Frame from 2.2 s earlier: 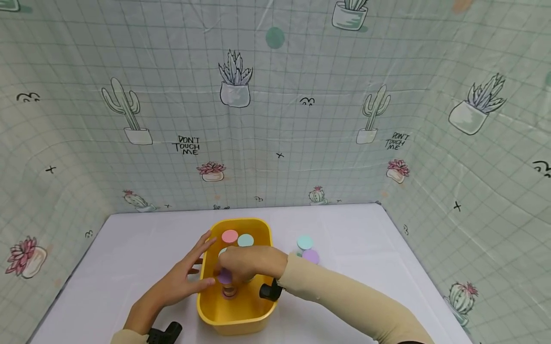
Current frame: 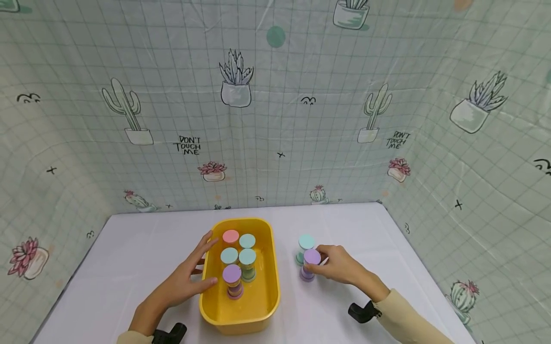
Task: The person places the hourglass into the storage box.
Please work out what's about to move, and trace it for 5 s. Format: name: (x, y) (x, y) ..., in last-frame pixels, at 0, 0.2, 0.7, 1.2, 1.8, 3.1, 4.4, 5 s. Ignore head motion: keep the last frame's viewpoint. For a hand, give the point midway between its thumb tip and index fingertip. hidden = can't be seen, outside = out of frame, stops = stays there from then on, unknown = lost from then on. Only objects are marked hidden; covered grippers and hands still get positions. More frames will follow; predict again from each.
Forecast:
purple hourglass: (310, 265) (318, 263) (332, 256) (332, 256) (329, 263) (252, 260) (248, 281) (247, 282)
right hand: (311, 263) (319, 262) (332, 247) (331, 253) (327, 256) (250, 257) (250, 283) (248, 282)

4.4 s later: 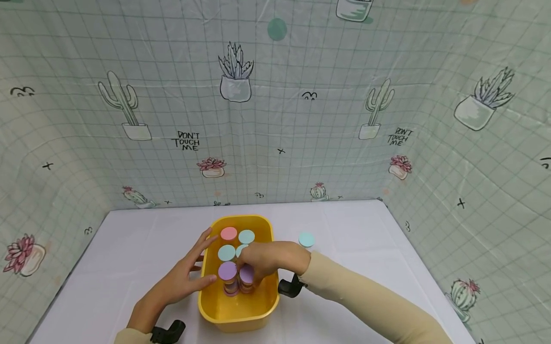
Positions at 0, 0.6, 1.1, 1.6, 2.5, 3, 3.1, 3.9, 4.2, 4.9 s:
right hand: (250, 281) (247, 280) (248, 282) (248, 280) (287, 226) (304, 239) (303, 240) (305, 245) stops

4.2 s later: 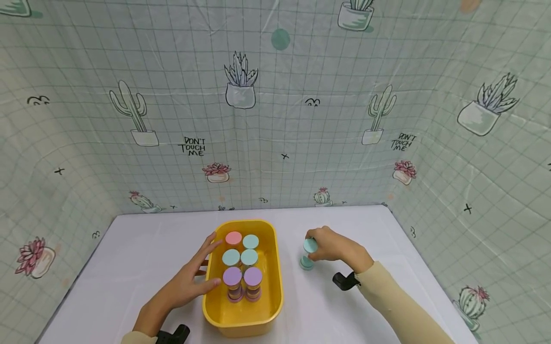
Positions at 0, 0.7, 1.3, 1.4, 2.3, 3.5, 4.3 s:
mint green hourglass: (309, 253) (306, 253) (300, 231) (295, 226) (252, 255) (239, 296) (237, 304)
right hand: (308, 250) (307, 250) (301, 227) (296, 221) (254, 249) (239, 294) (240, 301)

